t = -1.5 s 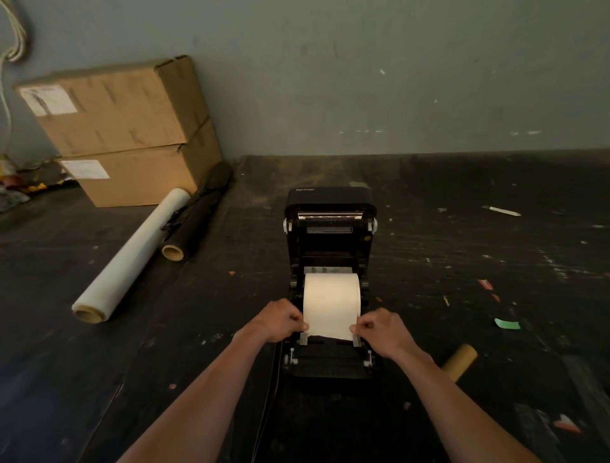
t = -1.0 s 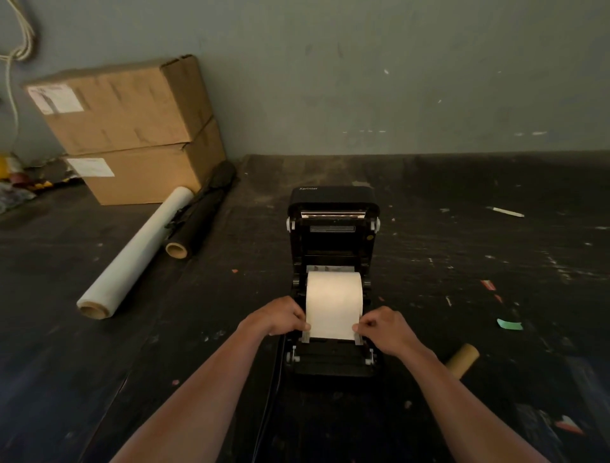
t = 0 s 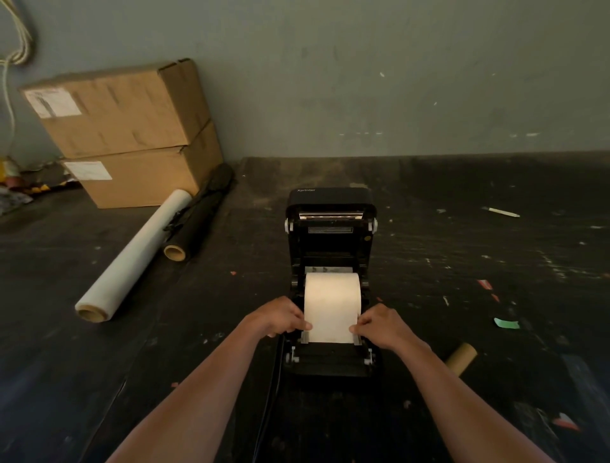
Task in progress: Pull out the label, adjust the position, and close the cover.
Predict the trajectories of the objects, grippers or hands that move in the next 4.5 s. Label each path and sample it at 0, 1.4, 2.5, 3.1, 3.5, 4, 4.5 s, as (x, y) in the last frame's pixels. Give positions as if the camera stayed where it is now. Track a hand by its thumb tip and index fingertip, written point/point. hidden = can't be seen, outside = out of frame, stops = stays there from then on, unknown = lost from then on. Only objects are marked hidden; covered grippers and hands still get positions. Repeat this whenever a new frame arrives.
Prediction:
left hand: (312, 324)/(304, 331) (310, 325)/(303, 330) (309, 326)/(302, 330) (307, 326)/(300, 331) (308, 328)/(297, 329) (320, 336)/(320, 329) (315, 341)/(319, 337)
right hand: (350, 326)/(353, 327) (350, 323)/(358, 326) (345, 341)/(341, 332) (326, 339)/(328, 336) (332, 333)/(334, 330) (326, 335)/(332, 335) (327, 334)/(330, 336)

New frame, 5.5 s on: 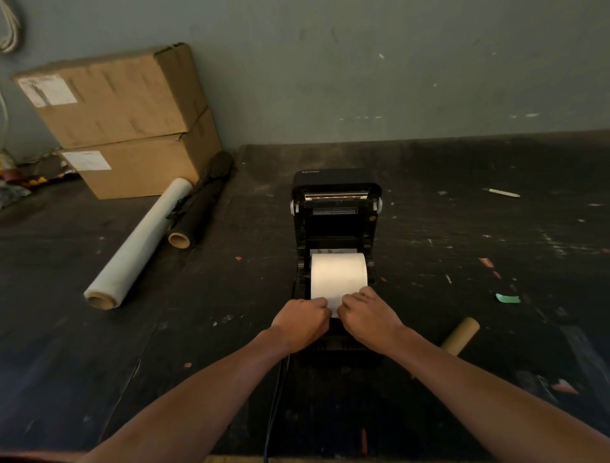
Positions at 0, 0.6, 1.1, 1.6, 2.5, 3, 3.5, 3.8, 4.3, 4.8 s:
white label paper roll: (338, 280) (338, 279) (338, 281) (338, 284) (337, 293) stops
left hand: (330, 314)/(325, 316) (329, 314)/(324, 315) (323, 318)/(321, 312) (321, 319)/(319, 315) (314, 331)/(316, 331) (319, 329)/(319, 326) (321, 323)/(315, 329) (313, 304)/(310, 306) (319, 304)/(316, 309) (318, 306)/(311, 309)
right hand: (346, 318)/(344, 312) (344, 316)/(343, 312) (348, 321)/(342, 309) (350, 327)/(339, 314) (354, 338)/(339, 323) (360, 336)/(353, 326) (364, 330)/(366, 327) (361, 321)/(363, 331) (362, 325)/(366, 324) (362, 326)/(368, 320)

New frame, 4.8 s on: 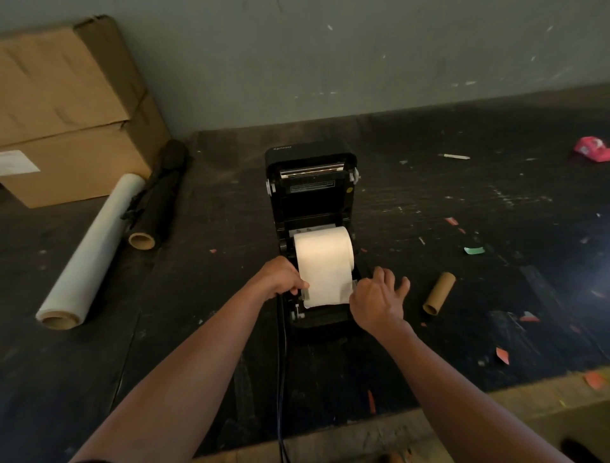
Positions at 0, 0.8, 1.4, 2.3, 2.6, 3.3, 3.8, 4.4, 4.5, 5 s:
white label paper roll: (325, 266) (325, 253) (325, 249) (327, 267) stops
left hand: (308, 284)/(302, 288) (344, 281)/(348, 284) (343, 281)/(353, 265) (316, 303)/(311, 307) (310, 283)/(303, 281) (307, 284)/(300, 291) (311, 290)/(302, 292) (318, 310)/(315, 299) (318, 308)/(317, 301) (318, 308)/(319, 307)
right hand: (354, 296)/(358, 289) (353, 295)/(356, 290) (354, 290)/(358, 286) (348, 304)/(346, 290) (355, 271)/(354, 275) (347, 274)/(347, 277) (338, 292)/(346, 278) (350, 307)/(343, 299) (349, 307)/(343, 300) (351, 303)/(343, 300)

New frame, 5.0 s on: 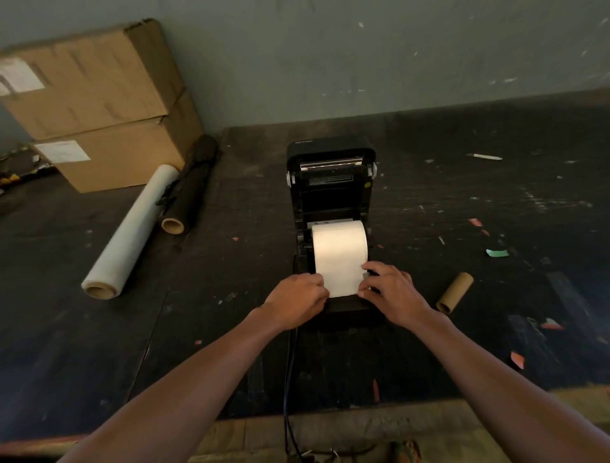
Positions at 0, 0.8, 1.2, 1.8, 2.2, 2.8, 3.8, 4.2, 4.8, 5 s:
white label paper roll: (340, 259) (349, 273) (357, 291) (366, 307) (370, 308) (350, 323) stops
black label printer cover: (332, 178) (332, 178) (332, 178) (332, 178) (332, 178) (331, 177) (338, 211) (341, 245) (342, 250) (342, 254)
left hand: (329, 296)/(330, 295) (328, 313)/(325, 313) (329, 335)/(325, 339) (332, 352)/(328, 352) (335, 351)/(330, 346) (295, 150)/(275, 147) (309, 183)/(305, 207) (319, 270)/(293, 251) (309, 227)/(297, 234) (309, 238)/(290, 235)
right hand: (362, 293)/(354, 291) (368, 312)/(359, 312) (370, 327)/(362, 327) (374, 341)/(367, 345) (367, 333)/(367, 331) (365, 158)/(374, 148) (364, 188)/(374, 215) (366, 254)/(392, 249) (381, 234)/(386, 228) (382, 241)/(387, 236)

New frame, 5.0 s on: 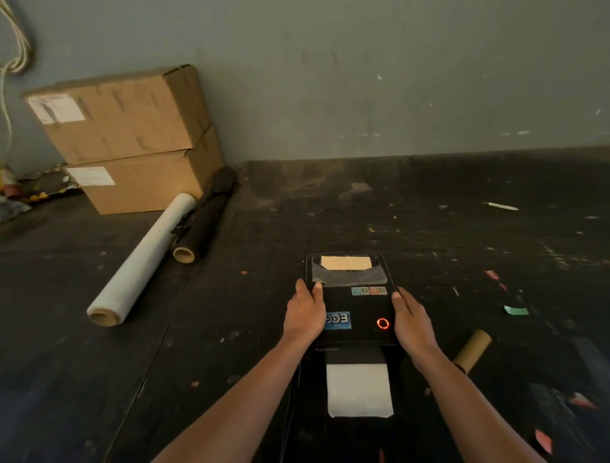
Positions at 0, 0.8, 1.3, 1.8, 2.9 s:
left hand: (318, 282)/(300, 276) (325, 298)/(302, 274) (327, 299)/(304, 274) (332, 312)/(310, 279) (330, 315)/(309, 282)

